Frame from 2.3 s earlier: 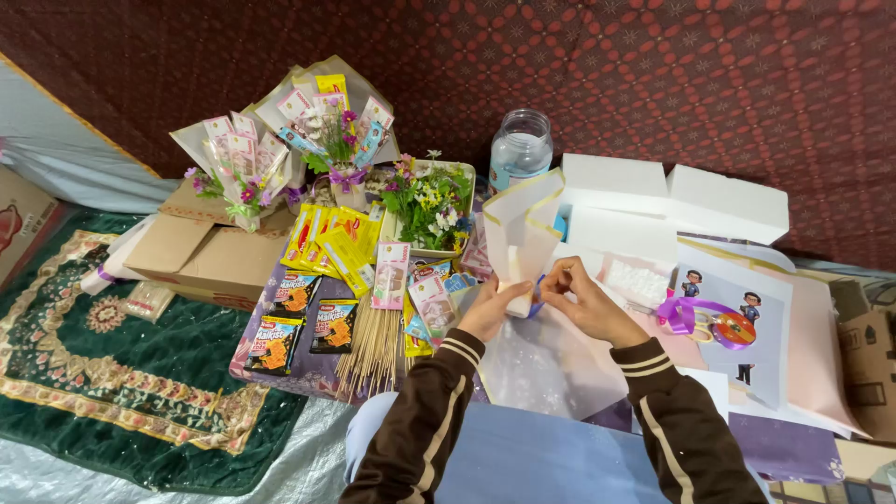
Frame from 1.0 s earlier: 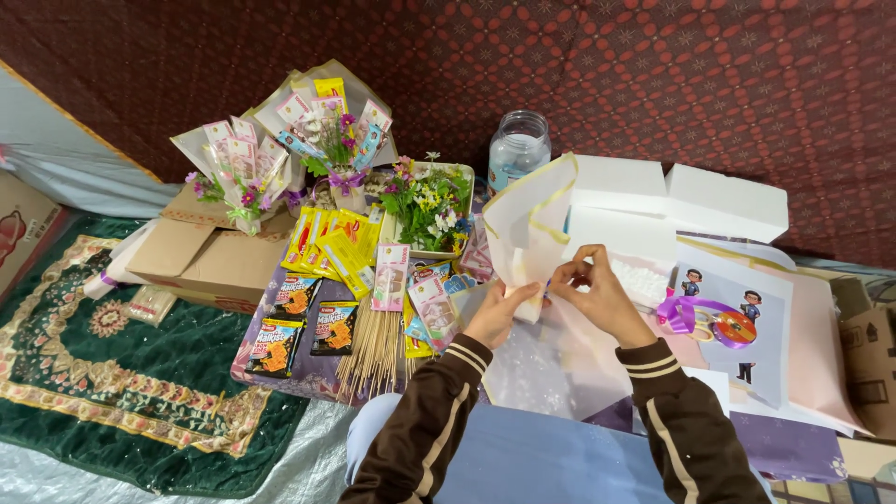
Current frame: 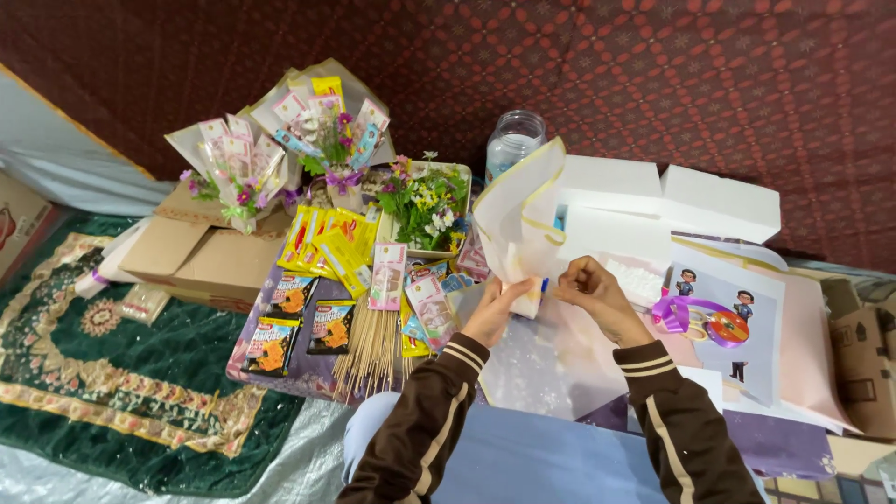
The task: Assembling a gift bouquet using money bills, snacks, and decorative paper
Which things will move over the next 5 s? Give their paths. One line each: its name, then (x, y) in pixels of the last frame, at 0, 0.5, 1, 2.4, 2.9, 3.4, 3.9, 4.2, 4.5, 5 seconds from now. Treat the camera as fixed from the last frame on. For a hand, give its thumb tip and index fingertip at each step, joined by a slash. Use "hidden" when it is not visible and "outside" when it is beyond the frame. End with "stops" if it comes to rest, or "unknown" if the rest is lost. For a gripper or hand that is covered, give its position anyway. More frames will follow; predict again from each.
gold-edged white paper bouquet wrap with foam base: (521, 235) (531, 237) (526, 235) (513, 234) (523, 222) (527, 225) (540, 223) (525, 230) stops
left hand: (528, 283)/(523, 263) (534, 289)/(516, 258) (531, 290)/(520, 262) (522, 280)/(514, 268) (549, 286)/(538, 264) (546, 289)/(538, 257) (531, 278)/(524, 264) (529, 281)/(515, 277) (534, 282)/(519, 280) (535, 290)/(520, 283)
right hand: (550, 292)/(568, 276) (581, 270)/(589, 279) (538, 291)/(552, 273) (543, 296)/(555, 276) (538, 300)/(557, 280) (548, 284)/(550, 272) (544, 285)/(552, 278) (541, 286)/(547, 288) (542, 283)/(549, 285) (542, 291)/(541, 284)

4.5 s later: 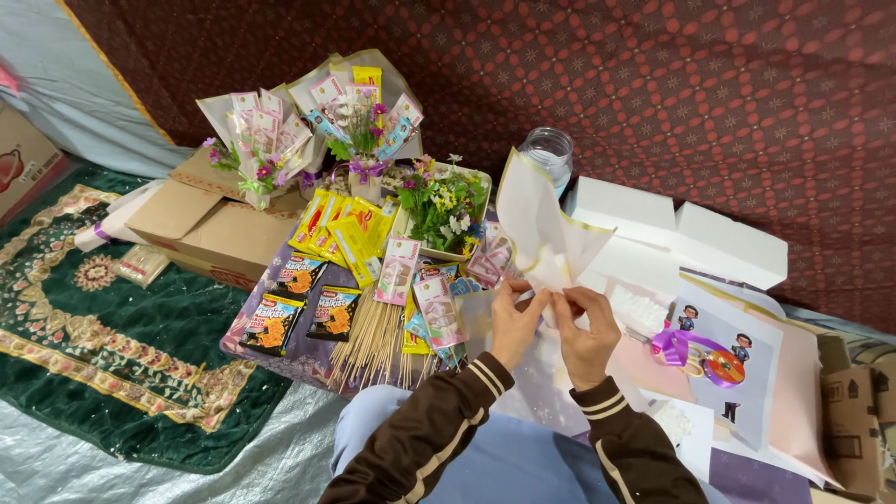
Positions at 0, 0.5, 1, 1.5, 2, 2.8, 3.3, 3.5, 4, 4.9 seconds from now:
gold-edged white paper bouquet wrap with foam base: (546, 238) (542, 237) (553, 230) (559, 231) (593, 244) (566, 248) (542, 232) (538, 231) (534, 237) (551, 239)
left hand: (547, 290)/(531, 287) (548, 298)/(533, 290) (545, 291)/(533, 271) (548, 292)/(532, 270) (551, 305)/(538, 283) (550, 298)/(541, 281) (537, 288)/(524, 274) (536, 289)/(525, 276) (541, 294)/(526, 286) (525, 300)/(515, 282)
right hand: (558, 291)/(566, 293) (559, 298)/(558, 292) (560, 299)/(557, 286) (561, 295)/(570, 294) (562, 287)/(577, 280) (640, 220)/(662, 208) (551, 293)/(556, 284) (547, 294)/(550, 285) (550, 301)/(547, 289) (599, 269)/(634, 220)

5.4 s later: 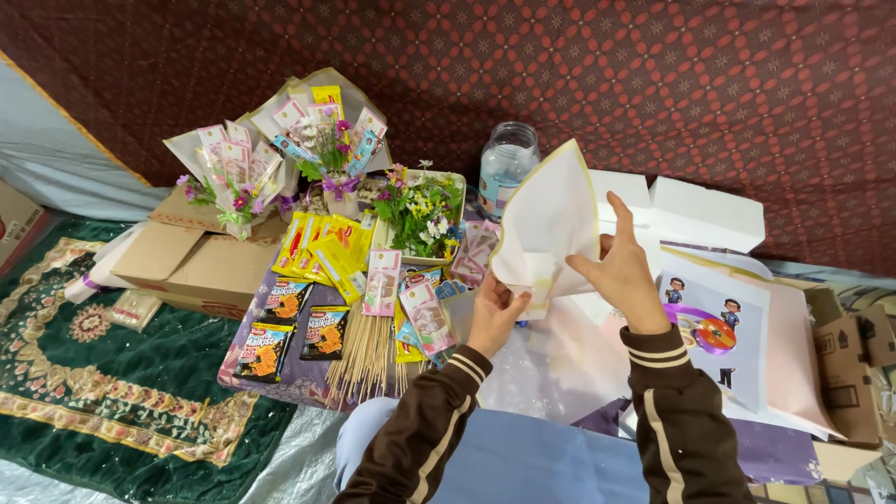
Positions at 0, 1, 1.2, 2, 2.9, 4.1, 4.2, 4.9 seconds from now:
gold-edged white paper bouquet wrap with foam base: (546, 238) (526, 231) (545, 239) (521, 232) (521, 230) (483, 243) (481, 242) (460, 244)
left hand: (532, 292)/(517, 269) (514, 282)/(503, 266) (524, 291)/(510, 272) (507, 281)/(502, 277) (513, 281)/(506, 272) (482, 272)/(483, 276) (483, 274)/(485, 277) (467, 281)/(467, 282)
right hand: (568, 262)/(610, 197) (543, 297)/(559, 294) (576, 246)/(645, 196) (520, 290)/(515, 283) (519, 298)/(514, 272) (518, 323)/(532, 291) (512, 325)/(531, 301) (511, 326)/(535, 281)

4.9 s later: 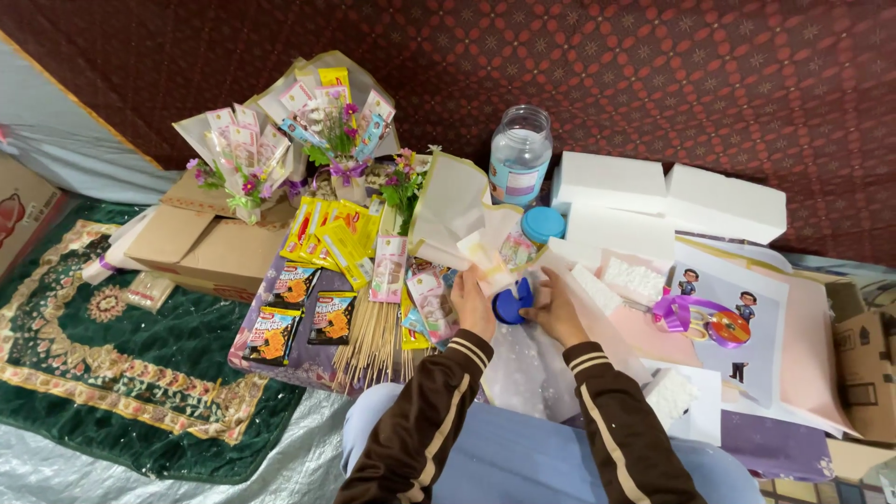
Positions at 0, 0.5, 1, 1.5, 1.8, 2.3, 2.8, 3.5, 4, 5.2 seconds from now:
gold-edged white paper bouquet wrap with foam base: (469, 231) (468, 232) (486, 224) (518, 227) (525, 233) (535, 238) (529, 230) (536, 236) (533, 238) (552, 225)
blue tape dispenser: (512, 302) (507, 330) (524, 321) (531, 324) (536, 326) (544, 327) (534, 320) (534, 316) (535, 315) (526, 335)
left hand: (476, 269)/(477, 270) (480, 273)/(477, 271) (493, 272)/(487, 266) (513, 277)/(505, 267) (518, 283)/(505, 271) (523, 287)/(513, 278) (518, 275)/(501, 266) (520, 271)/(505, 263) (521, 270)/(505, 264) (533, 275)/(522, 265)
right hand: (520, 315)/(546, 270) (513, 348)/(511, 305) (523, 335)/(526, 310) (534, 339)/(532, 313) (534, 340)/(536, 320) (541, 314)/(540, 316) (548, 315)/(552, 317) (548, 325)/(551, 321) (547, 329)/(549, 325) (538, 287)/(537, 261)

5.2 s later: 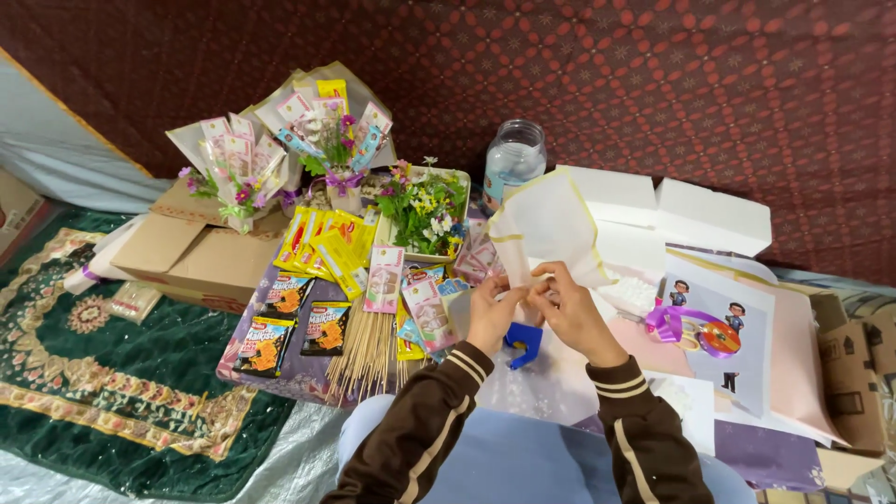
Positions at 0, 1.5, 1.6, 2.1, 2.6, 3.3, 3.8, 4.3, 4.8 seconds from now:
gold-edged white paper bouquet wrap with foam base: (546, 238) (525, 227) (528, 227) (532, 225) (549, 228) (546, 242) (536, 260) (523, 286) (498, 268)
left hand: (527, 286)/(516, 277) (526, 289)/(512, 271) (527, 287)/(515, 269) (521, 283)/(512, 270) (523, 291)/(518, 276) (527, 299)/(522, 292) (450, 257)/(463, 244) (455, 277)/(446, 256) (555, 298)/(527, 259)
right hand: (533, 298)/(532, 273) (538, 287)/(535, 257) (543, 291)/(535, 257) (558, 299)/(597, 283) (521, 287)/(545, 287) (530, 304)/(538, 299) (558, 320)/(563, 317) (544, 326)/(548, 315) (523, 322)/(548, 296)

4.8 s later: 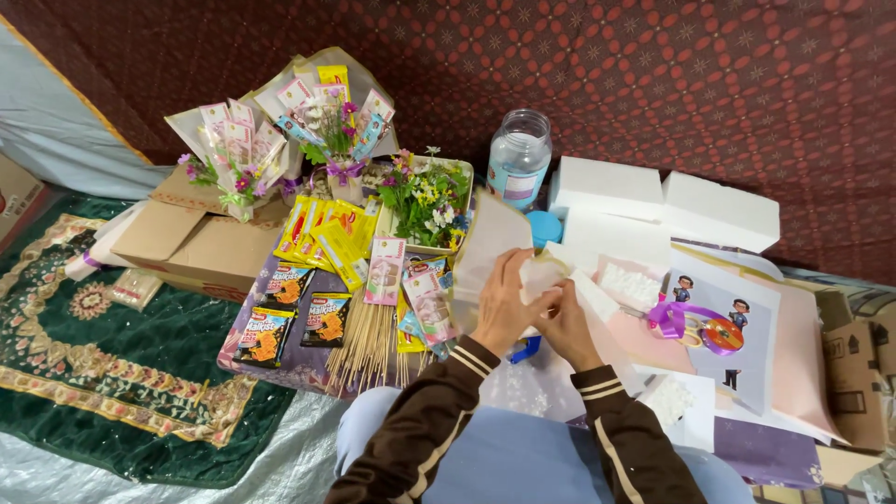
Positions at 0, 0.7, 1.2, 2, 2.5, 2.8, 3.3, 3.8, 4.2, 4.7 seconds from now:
gold-edged white paper bouquet wrap with foam base: (501, 259) (536, 234) (547, 230) (538, 225) (564, 244) (574, 257) (589, 274) (595, 272) (574, 250) (534, 216)
left hand: (559, 290)/(532, 251) (434, 241)/(425, 236) (543, 294)/(525, 293) (534, 300)/(513, 278) (540, 300)/(527, 277) (542, 306)/(534, 285) (542, 316)/(535, 301) (542, 319)/(529, 309) (531, 301)/(531, 283) (526, 286)/(528, 271)
right hand: (527, 314)/(552, 288) (554, 300)/(574, 282) (546, 288)/(566, 291) (526, 293)/(535, 280) (537, 294)/(525, 287) (548, 293)/(542, 297) (550, 304)/(552, 312) (536, 299)/(542, 296) (524, 303)/(516, 288) (537, 292)/(548, 284)

